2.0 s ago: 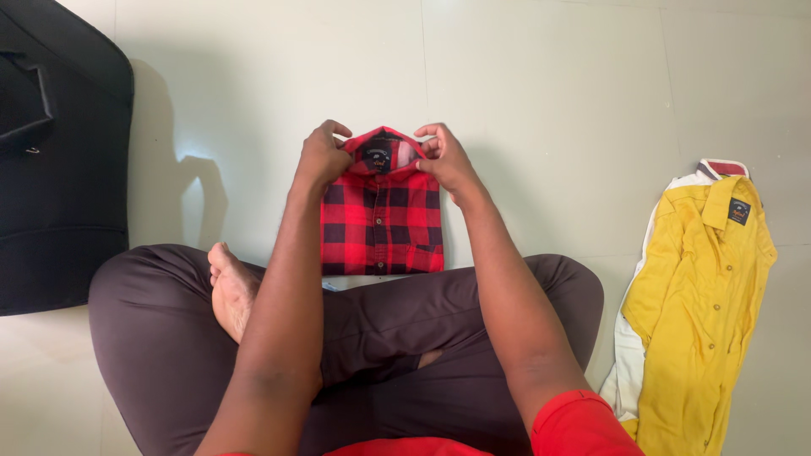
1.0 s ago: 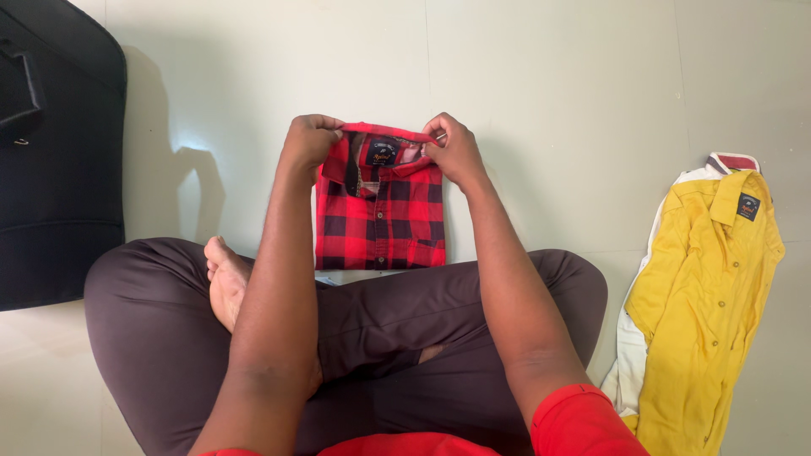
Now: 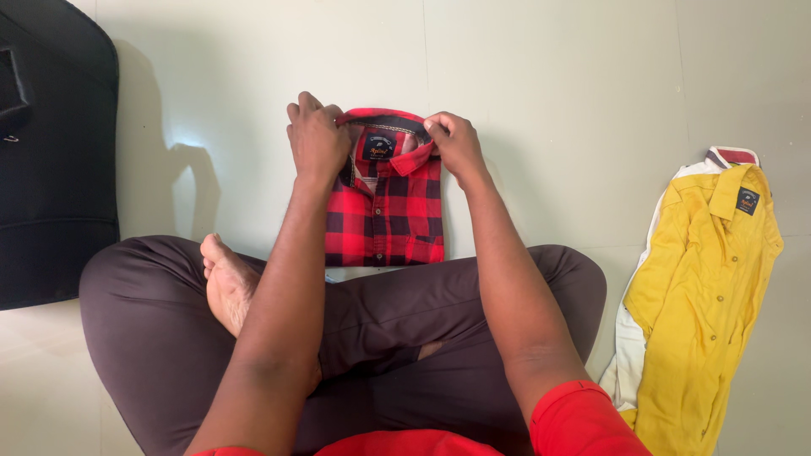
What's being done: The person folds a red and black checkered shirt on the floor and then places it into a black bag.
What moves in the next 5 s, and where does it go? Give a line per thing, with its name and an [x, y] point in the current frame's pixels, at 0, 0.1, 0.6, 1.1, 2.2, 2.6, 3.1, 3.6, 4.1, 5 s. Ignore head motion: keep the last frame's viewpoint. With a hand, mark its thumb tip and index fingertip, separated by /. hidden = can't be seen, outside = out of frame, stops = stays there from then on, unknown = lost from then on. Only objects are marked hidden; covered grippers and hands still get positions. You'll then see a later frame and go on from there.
left hand: [351, 126]/[341, 121] [352, 125]/[343, 124] [358, 130]/[353, 125] [352, 118]/[344, 119] [344, 108]/[347, 116] [352, 131]/[331, 118] [336, 130]/[348, 116] [354, 153]/[368, 154] [367, 151]/[367, 145] [311, 130]/[302, 134]
right hand: [428, 122]/[423, 131] [424, 124]/[422, 130] [415, 130]/[413, 132] [420, 129]/[417, 125] [424, 126]/[410, 120] [424, 128]/[416, 113] [411, 148]/[400, 151] [406, 155]/[397, 153] [398, 158]/[391, 147] [418, 145]/[426, 141]

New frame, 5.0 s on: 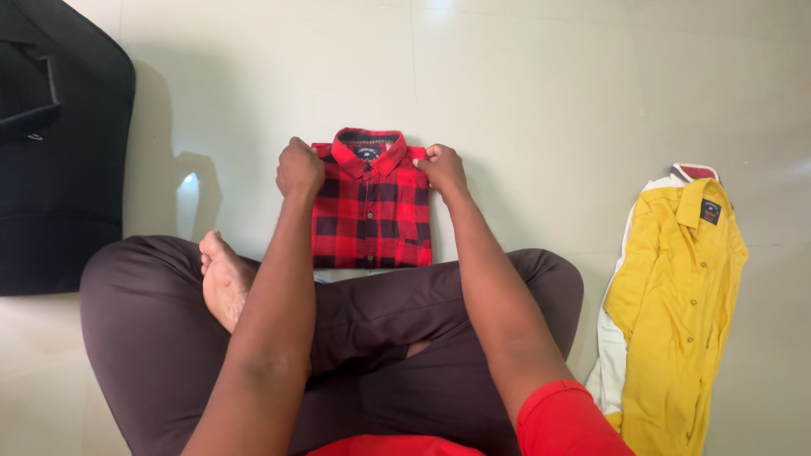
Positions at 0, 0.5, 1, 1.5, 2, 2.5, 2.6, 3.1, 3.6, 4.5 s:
red and black checkered shirt: [369, 204] [368, 188] [375, 181] [371, 169] [368, 166] [368, 166] [368, 166] [368, 166] [368, 166] [365, 178]
left hand: [314, 146]/[306, 151] [310, 143]/[299, 146] [385, 162]/[331, 139] [378, 153]/[325, 131] [369, 143]/[324, 121] [340, 169]/[308, 146] [342, 162]/[308, 139] [357, 158]/[319, 134] [356, 161]/[319, 137] [351, 199]/[310, 182]
right hand: [415, 162]/[423, 158] [412, 150]/[417, 145] [389, 163]/[411, 126] [388, 154]/[412, 123] [387, 158]/[409, 128] [373, 186]/[388, 153] [384, 169]/[398, 142] [383, 159]/[398, 129] [372, 175]/[389, 143] [406, 204]/[411, 203]

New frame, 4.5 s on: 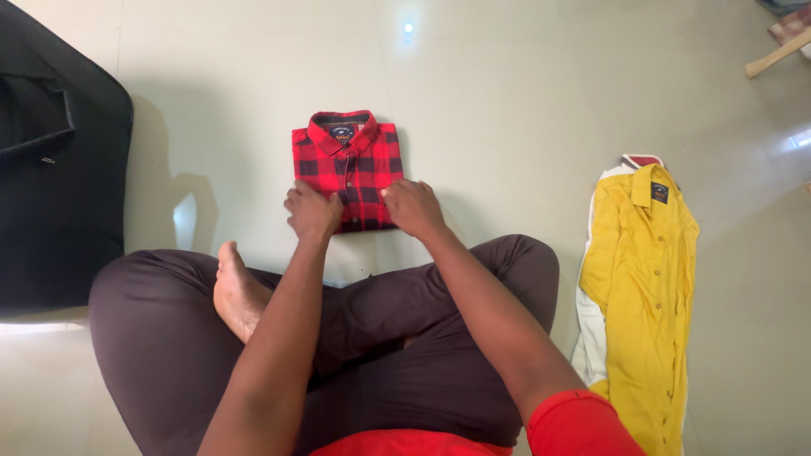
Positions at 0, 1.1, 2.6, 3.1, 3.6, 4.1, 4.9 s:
red and black checkered shirt: [347, 174] [359, 157] [355, 169] [370, 162] [404, 162] [429, 141] [376, 98]
black bag: [60, 167] [60, 167] [60, 167] [82, 114] [218, 125] [289, 140] [246, 143]
left hand: [335, 195]/[294, 182] [342, 190]/[323, 167] unknown
right hand: [387, 194]/[391, 194] [400, 174]/[403, 144] [351, 201]/[370, 191] [386, 179]/[396, 178] [414, 171]/[422, 167] [437, 155]/[446, 155] [415, 124]/[419, 121]

